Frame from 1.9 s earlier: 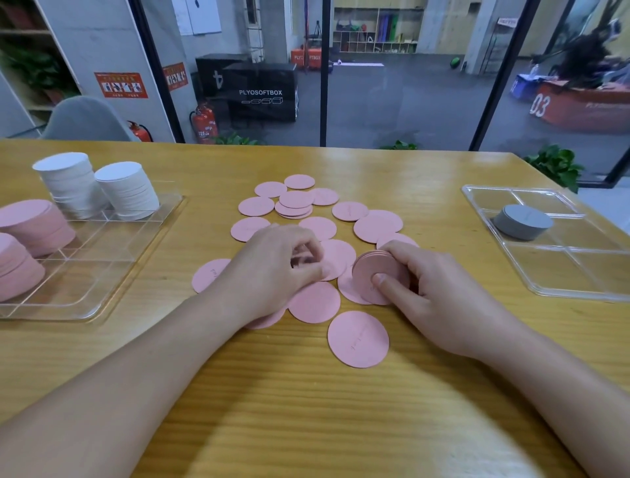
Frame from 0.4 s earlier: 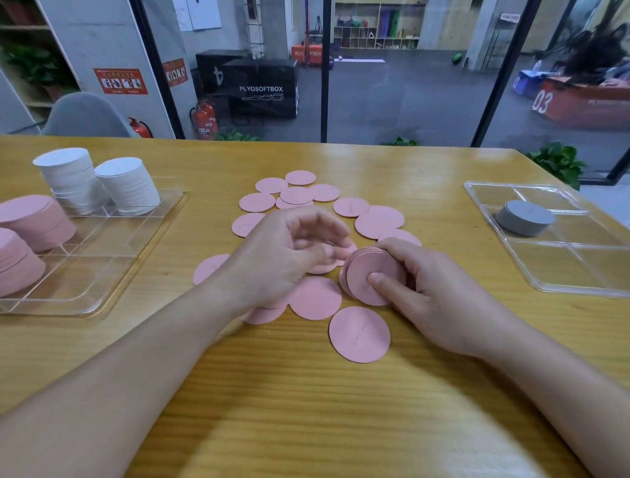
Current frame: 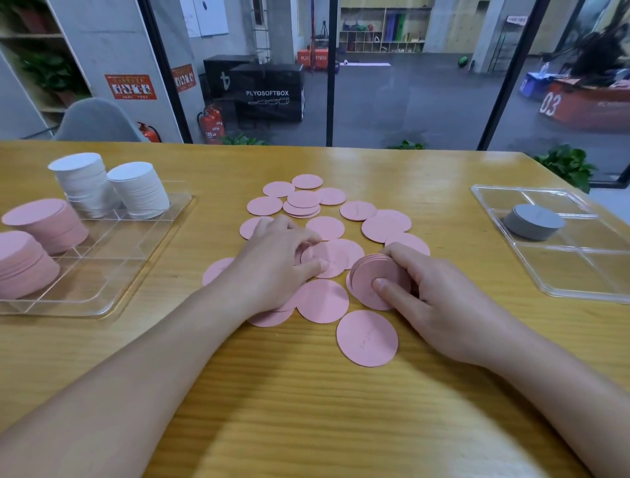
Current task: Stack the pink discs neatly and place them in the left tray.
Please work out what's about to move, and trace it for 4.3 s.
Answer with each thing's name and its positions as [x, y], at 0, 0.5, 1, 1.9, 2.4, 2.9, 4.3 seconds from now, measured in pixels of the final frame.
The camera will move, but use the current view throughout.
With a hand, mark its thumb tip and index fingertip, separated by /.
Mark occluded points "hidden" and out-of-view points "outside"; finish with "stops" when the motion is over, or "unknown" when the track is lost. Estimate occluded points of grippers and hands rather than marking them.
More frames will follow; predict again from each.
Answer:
stack of pink discs: [379, 282] [380, 271] [369, 283] [356, 281] [359, 307] [389, 280] [395, 287]
pink disc: [324, 259] [347, 267] hidden hidden hidden hidden hidden
pink disc: [269, 311] [269, 311] [269, 311] [269, 311] [261, 307] [343, 285] hidden
pink disc: [322, 301] [322, 301] [322, 301] [322, 301] [322, 301] [322, 301] [337, 269]
left hand: [326, 263]/[322, 239] [331, 250]/[334, 251] [282, 305]/[300, 272] [314, 255]/[334, 255] [281, 315]/[270, 284] [331, 261]/[335, 263] [318, 273]/[315, 261]
right hand: [381, 284]/[396, 290] [384, 275]/[375, 260] [373, 285]/[369, 281] [359, 283]/[367, 293] [362, 308]/[352, 296] [394, 283]/[390, 275] [398, 285]/[397, 285]

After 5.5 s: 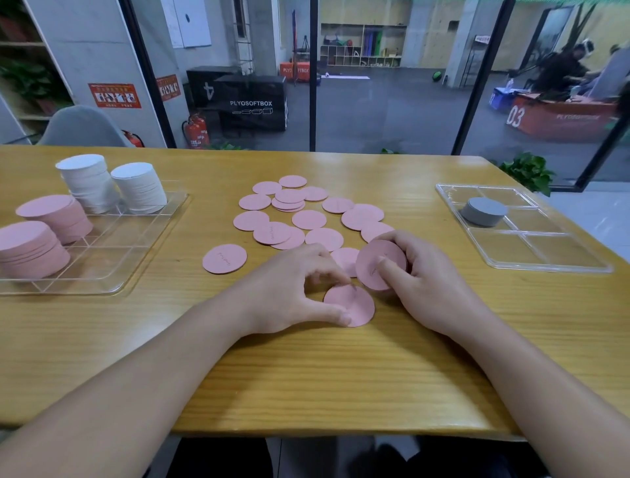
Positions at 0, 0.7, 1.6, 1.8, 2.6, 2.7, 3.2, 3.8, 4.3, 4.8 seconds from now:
stack of pink discs: [381, 264] [377, 286] [380, 285] [380, 285] [370, 286] [368, 287] [345, 312] [332, 337] stops
stack of pink discs: hidden hidden hidden hidden hidden hidden [389, 263] [389, 263] [329, 245] [342, 244]
pink disc: [346, 262] [346, 262] [335, 275] [334, 264] hidden hidden hidden hidden hidden hidden
left hand: [348, 320]/[346, 290] [326, 265]/[351, 264] [335, 282]/[328, 263] [323, 263]/[323, 249] [338, 266]/[347, 262] [340, 280]/[343, 270] [325, 309]/[322, 320] [280, 260]/[278, 262] [301, 235]/[291, 235] [306, 221]/[313, 203]
right hand: [383, 261]/[373, 257] [382, 283]/[370, 276] [380, 281]/[375, 270] [381, 283]/[375, 273] [373, 290]/[378, 291] [372, 293]/[376, 292] [355, 308]/[354, 307] [369, 279]/[372, 268] [332, 240]/[349, 240] [352, 230]/[348, 201]

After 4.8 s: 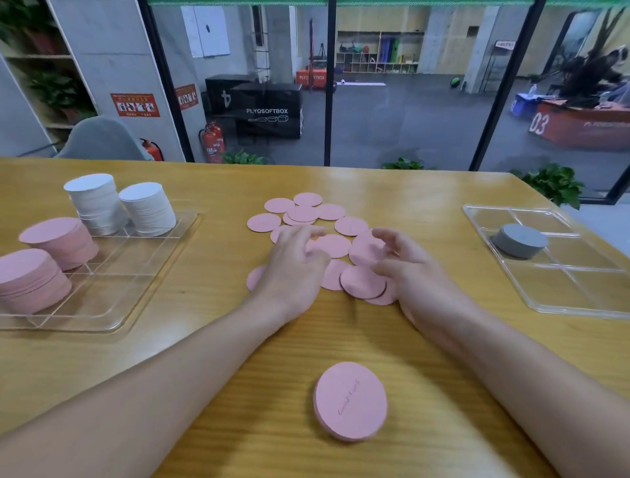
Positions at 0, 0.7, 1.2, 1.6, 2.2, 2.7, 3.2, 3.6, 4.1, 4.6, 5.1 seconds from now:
stack of pink discs: [362, 282] [358, 279] [407, 261] [407, 265] [358, 280] [369, 280] [373, 278] [362, 287] [367, 288] [370, 284] [364, 285]
pink disc: [382, 291] [377, 292] [373, 293] [360, 272] hidden hidden hidden hidden hidden hidden hidden
left hand: [322, 252]/[330, 231] [329, 268]/[348, 262] [392, 308]/[373, 281] [353, 263]/[354, 255] [320, 258]/[335, 255] [327, 295]/[320, 262] [316, 271]/[316, 258] [323, 278]/[339, 261] [324, 275]/[323, 261] [319, 274]/[328, 240] [332, 270]/[349, 273]
right hand: [373, 264]/[369, 231] [351, 292]/[368, 271] [405, 255]/[408, 258] [402, 267]/[405, 265] [361, 283]/[368, 286] [367, 282]/[375, 285] [372, 276]/[391, 289] [361, 288]/[359, 284] [363, 289]/[371, 292] [367, 285]/[373, 288] [364, 288]/[362, 284]

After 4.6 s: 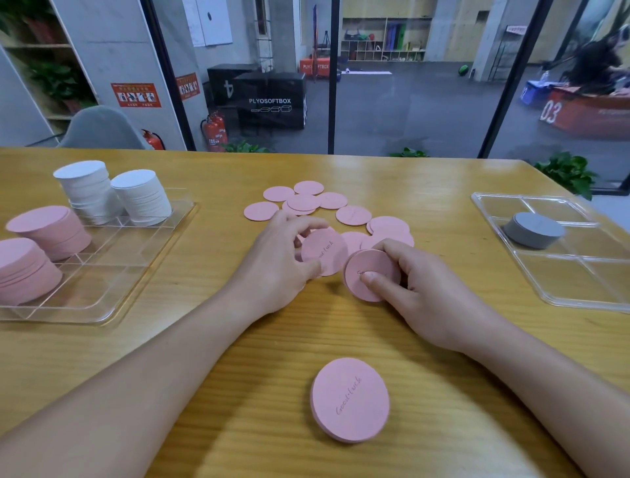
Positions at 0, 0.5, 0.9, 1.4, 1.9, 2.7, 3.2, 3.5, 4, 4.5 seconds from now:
pink disc: hidden hidden [285, 277] [303, 267] hidden hidden hidden hidden hidden hidden
pink disc: hidden hidden [315, 263] [315, 263] [312, 262] [308, 262] [319, 252] [330, 262] hidden hidden
left hand: [319, 265]/[328, 229] [332, 261]/[351, 263] [291, 288]/[293, 264] [307, 250]/[305, 249] [329, 261]/[341, 268] [320, 273]/[305, 247] [306, 225]/[310, 249] [313, 267]/[316, 247] [330, 265]/[345, 259] [323, 251]/[314, 265]
right hand: [370, 276]/[376, 279] [366, 279]/[364, 275] [367, 280]/[384, 289] [370, 277]/[378, 281] [367, 280]/[362, 276] [368, 279]/[387, 289] [373, 272]/[391, 284] [376, 269]/[389, 281] [370, 277]/[364, 270] [374, 277]/[382, 285]

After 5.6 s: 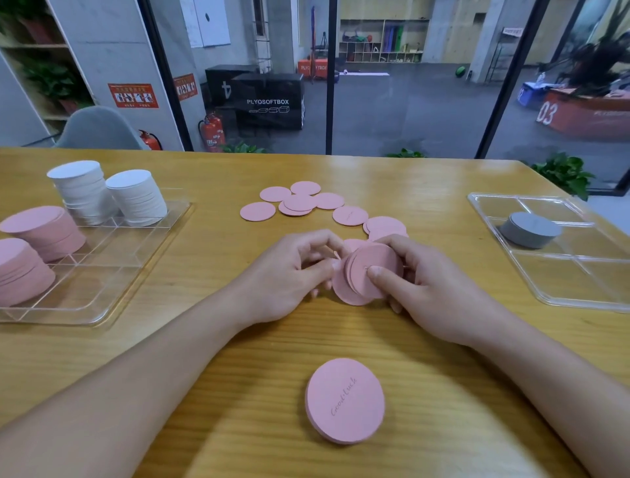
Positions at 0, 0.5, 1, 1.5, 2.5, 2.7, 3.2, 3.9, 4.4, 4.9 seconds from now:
stack of pink discs: [374, 270] [374, 278] [375, 278] [386, 265] [424, 268] [413, 266] [379, 259] [380, 259] [378, 263] [364, 276]
pink disc: hidden [338, 253] [318, 259] [330, 267] hidden hidden hidden hidden hidden hidden
pink disc: hidden hidden hidden hidden hidden hidden [313, 256] [318, 236] [326, 262] hidden
pink disc: [349, 216] [349, 216] [349, 216] [349, 216] [349, 216] [315, 226] [295, 228] stops
left hand: [331, 263]/[343, 263] [331, 261]/[330, 269] [320, 265]/[311, 245] [323, 264]/[321, 245] [396, 243]/[399, 241] [356, 255]/[369, 250] [340, 271]/[319, 247] [310, 224]/[313, 226] [312, 253]/[316, 231] [323, 256]/[342, 249]
right hand: [375, 271]/[371, 268] [374, 278]/[378, 282] [374, 276]/[379, 281] [390, 262]/[389, 269] [427, 268]/[434, 276] [412, 263]/[423, 274] [375, 264]/[375, 252] [376, 258]/[374, 253] [377, 262]/[373, 260] [365, 282]/[358, 273]

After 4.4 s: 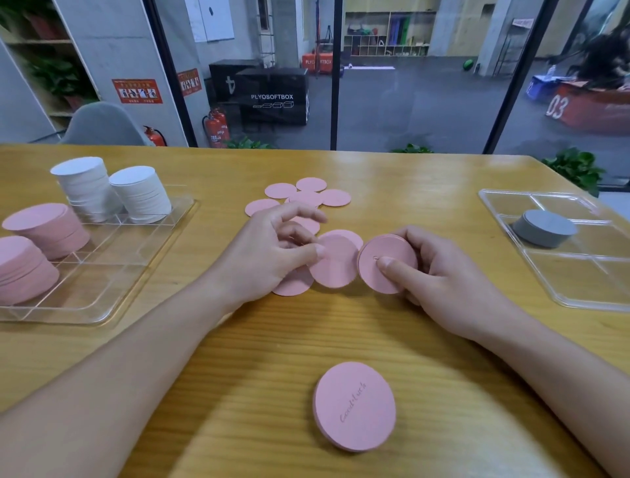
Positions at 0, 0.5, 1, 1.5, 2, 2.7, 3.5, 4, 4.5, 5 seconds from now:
stack of pink discs: [387, 263] [373, 276] [375, 274] [380, 274] [382, 269] stops
pink disc: [291, 280] [291, 280] [291, 278] [317, 256] [324, 266] [342, 265] hidden hidden hidden hidden
pink disc: [343, 242] [343, 242] [343, 242] [343, 242] [343, 242] [341, 242] [339, 242] [324, 252] [327, 256] [322, 240]
left hand: [319, 252]/[323, 229] [330, 255]/[350, 248] [291, 292]/[297, 262] [308, 228]/[310, 244] [314, 257]/[318, 244] [332, 254]/[337, 248] [331, 265]/[339, 263] [329, 262]/[318, 242] [326, 264]/[325, 249] [306, 218]/[310, 237]
right hand: [386, 262]/[382, 260] [374, 282]/[367, 273] [374, 277]/[373, 274] [378, 272]/[372, 264] [381, 270]/[375, 264] [378, 271]/[368, 257] [378, 268]/[382, 273] [376, 269]/[379, 273] [377, 270]/[380, 275] [381, 267]/[377, 266]

